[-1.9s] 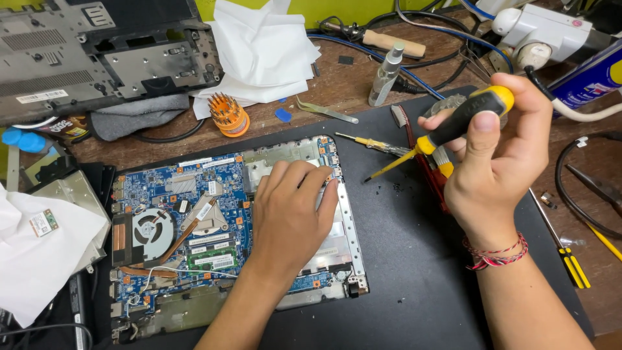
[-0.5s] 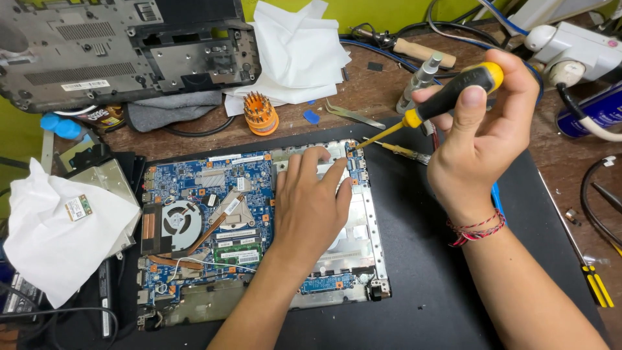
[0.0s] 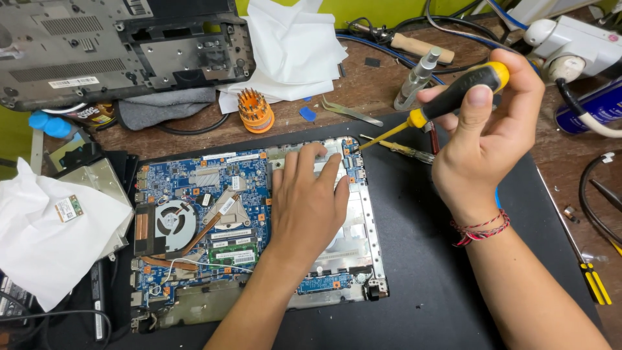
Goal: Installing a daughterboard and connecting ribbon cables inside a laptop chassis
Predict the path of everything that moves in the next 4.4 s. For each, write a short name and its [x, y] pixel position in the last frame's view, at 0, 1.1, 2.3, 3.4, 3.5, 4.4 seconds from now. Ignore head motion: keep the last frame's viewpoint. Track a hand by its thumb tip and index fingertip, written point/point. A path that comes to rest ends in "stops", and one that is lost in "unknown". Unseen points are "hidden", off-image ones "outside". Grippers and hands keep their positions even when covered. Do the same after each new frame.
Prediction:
yellow and black screwdriver: [445, 102] [433, 103] [377, 91] [366, 102] stops
left hand: [345, 179]/[339, 159] [346, 179]/[339, 159] [349, 179]/[343, 159] [357, 182]/[352, 161] stops
right hand: [484, 87]/[493, 62] [470, 89]/[482, 61] [399, 62]/[392, 28] [378, 65]/[376, 40] [387, 66]/[368, 41] [366, 74]/[381, 56]

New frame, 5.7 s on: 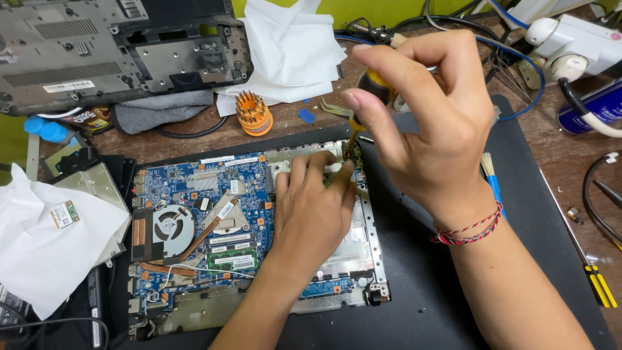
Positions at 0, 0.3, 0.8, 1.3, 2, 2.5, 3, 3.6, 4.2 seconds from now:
yellow and black screwdriver: [367, 95] [370, 93] [374, 93] [365, 99] [367, 100] [409, 74] [432, 198] stops
right hand: [352, 82]/[366, 48] [349, 86]/[365, 49] [355, 83]/[368, 52] [364, 77]/[363, 48] [363, 78]/[364, 60] [433, 31]/[445, 16] [380, 89]/[375, 81] [357, 157]/[359, 140] [355, 162]/[359, 142]

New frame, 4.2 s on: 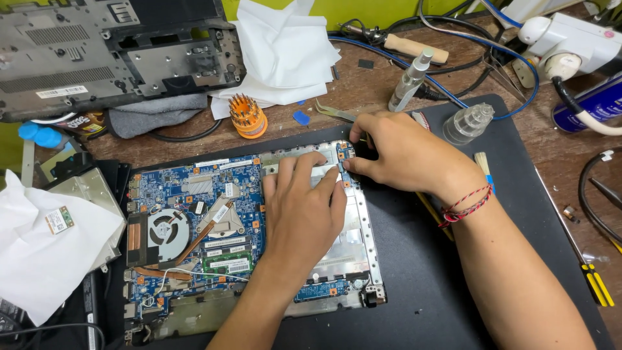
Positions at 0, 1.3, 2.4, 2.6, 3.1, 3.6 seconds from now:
right hand: [349, 163]/[353, 143] [349, 157]/[353, 144] [347, 158]/[353, 143] [351, 149]/[355, 134] [349, 160]/[350, 133] [346, 159]/[348, 134]

